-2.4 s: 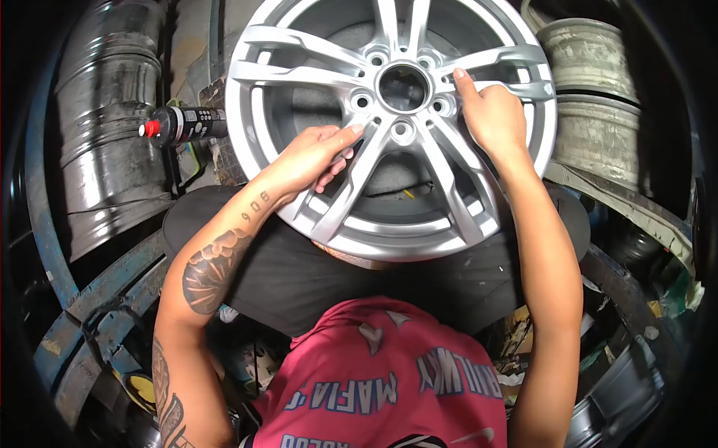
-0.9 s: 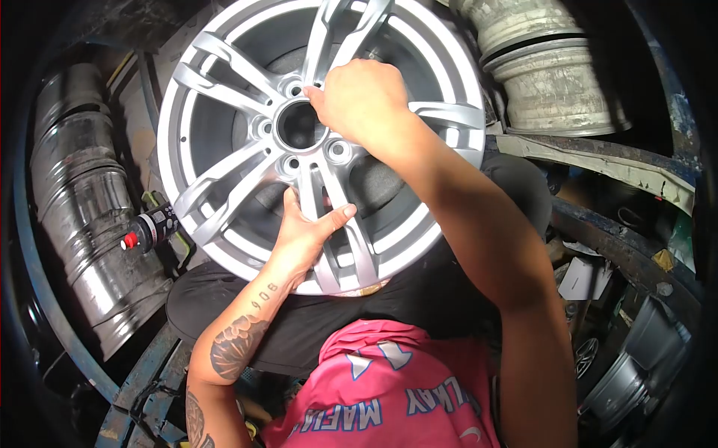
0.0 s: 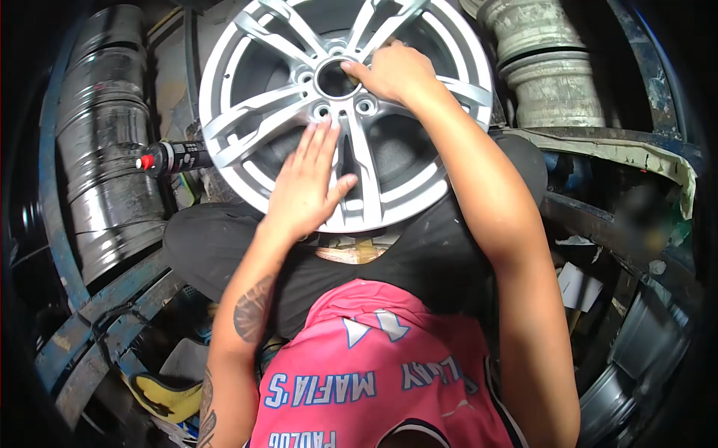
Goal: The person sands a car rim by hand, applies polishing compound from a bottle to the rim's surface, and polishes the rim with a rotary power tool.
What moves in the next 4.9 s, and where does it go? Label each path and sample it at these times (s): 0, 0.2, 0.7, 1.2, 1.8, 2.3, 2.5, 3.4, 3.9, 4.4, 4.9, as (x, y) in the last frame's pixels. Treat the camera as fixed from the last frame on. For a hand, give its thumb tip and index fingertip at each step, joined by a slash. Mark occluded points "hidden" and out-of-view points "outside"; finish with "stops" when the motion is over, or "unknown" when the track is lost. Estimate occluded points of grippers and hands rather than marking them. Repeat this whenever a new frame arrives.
black polishing compound bottle with red cap: (177, 157) (177, 157) (177, 157) (177, 157) (178, 158) (198, 168) (223, 181) (176, 188) (124, 109) (159, 95) (172, 102)
left hand: (351, 178)/(332, 125) (357, 238)/(314, 184) (304, 232)/(278, 196) (271, 271)/(247, 248) (144, 127)/(128, 122) (164, 135)/(152, 138) (250, 223)/(243, 175) (183, 169)/(189, 169) (92, 126)/(125, 77) (95, 129)/(160, 50) (106, 115)/(167, 56)
right hand: (343, 67)/(379, 65) (349, 72)/(381, 59) (351, 77)/(383, 66) (357, 73)/(397, 65) (354, 108)/(386, 58) (320, 115)/(356, 77) (333, 108)/(339, 73) (341, 117)/(355, 104) (274, 115)/(263, 62) (246, 141)/(248, 74) (254, 143)/(250, 94)

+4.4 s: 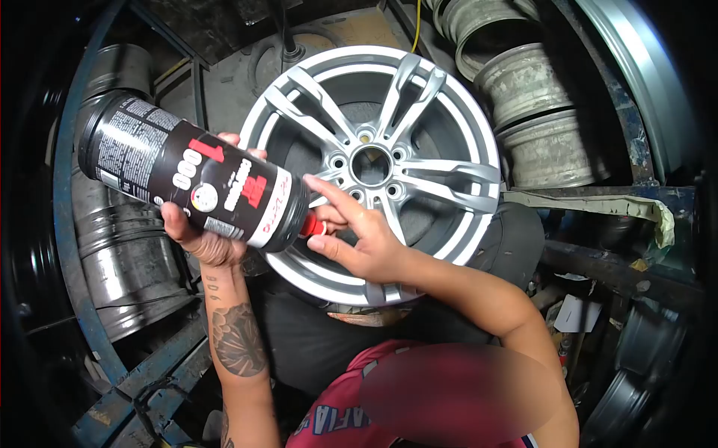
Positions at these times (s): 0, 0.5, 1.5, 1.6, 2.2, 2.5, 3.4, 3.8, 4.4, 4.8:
black polishing compound bottle with red cap: (196, 174) (207, 180) (188, 170) (190, 170) (178, 171) (172, 192) (192, 189) (193, 190) (184, 187) (187, 178)
left hand: (149, 219)/(210, 133) (151, 197)/(213, 139) (136, 184)/(180, 139) (137, 185)/(183, 139) (131, 184)/(173, 140) (139, 195)/(179, 160) (156, 179)/(203, 156) (159, 179)/(205, 158) (159, 176)/(201, 155) (163, 165)/(208, 143)
right hand: (313, 242)/(309, 176) (315, 241)/(303, 190) (326, 263)/(291, 218) (328, 266)/(292, 220) (336, 264)/(296, 235) (345, 279)/(317, 258) (332, 307)/(312, 269) (333, 304)/(312, 267) (330, 301)/(312, 268) (336, 297)/(312, 270)

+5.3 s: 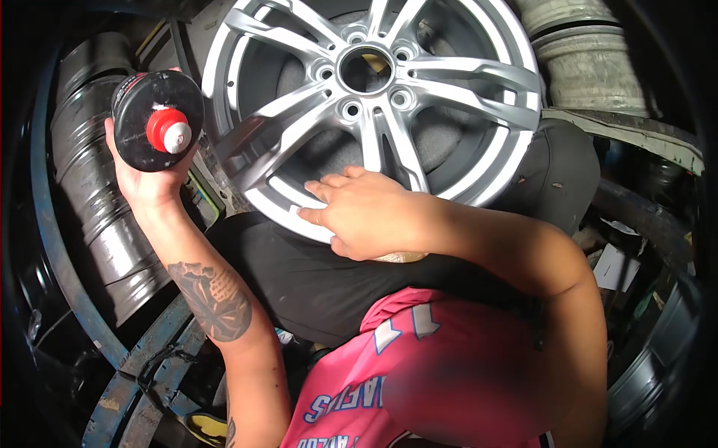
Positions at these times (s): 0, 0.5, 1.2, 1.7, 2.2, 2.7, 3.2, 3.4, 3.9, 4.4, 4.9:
black polishing compound bottle with red cap: (155, 118) (173, 93) (152, 122) (147, 136) (186, 104) (170, 114) (162, 131) (90, 211) (123, 203) (127, 191) (148, 188)
left hand: (118, 118)/(153, 80) (116, 99)/(165, 61) (111, 57)/(167, 13) (113, 49)/(150, 25) (130, 31)/(172, 8) (123, 42)/(175, 4) (101, 82)/(156, 15) (64, 153)/(91, 84) (103, 184)/(128, 147) (129, 158)/(141, 142) (146, 156)/(162, 141)
right hand: (337, 240)/(309, 212) (356, 190)/(321, 169) (392, 272)/(372, 241) (400, 288)/(381, 253) (384, 258)/(372, 216) (353, 269)/(365, 169) (366, 241)/(305, 163) (387, 269)/(355, 188) (391, 252)/(376, 221) (379, 247)/(372, 211) (236, 214)/(220, 175)

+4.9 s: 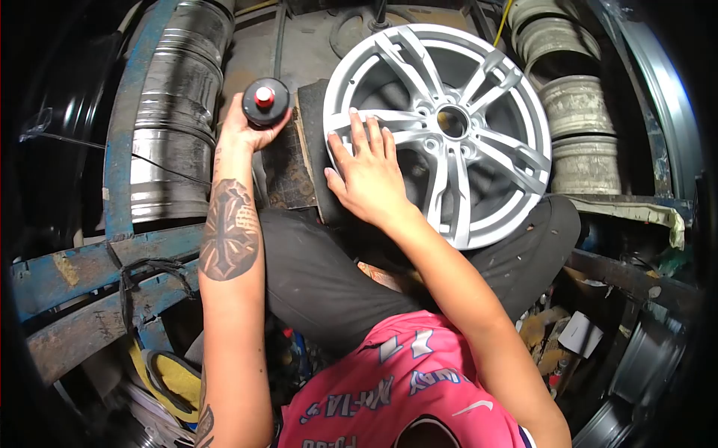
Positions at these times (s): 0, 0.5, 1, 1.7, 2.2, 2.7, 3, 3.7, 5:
black polishing compound bottle with red cap: (265, 105) (262, 126) (273, 147) stops
red pneumatic rotary polisher: hidden hidden hidden (562, 381) (562, 381) (550, 378) (550, 377) (560, 380) (558, 263)
left hand: (249, 89)/(269, 88) (249, 107)/(261, 112) (258, 127)/(269, 128) (274, 86)/(272, 84) (322, 34)/(326, 31) (288, 48)/(292, 43) (304, 47)/(304, 41) (342, 58)/(342, 44) (485, 317)/(502, 281)
right hand: (330, 171)/(334, 135) (331, 167)/(339, 134) (380, 173)/(396, 137) (536, 247)/(551, 226) (553, 364)/(568, 358) (562, 366)/(562, 366) (565, 364)/(567, 363) (518, 349)/(515, 349) (539, 287)/(544, 265)

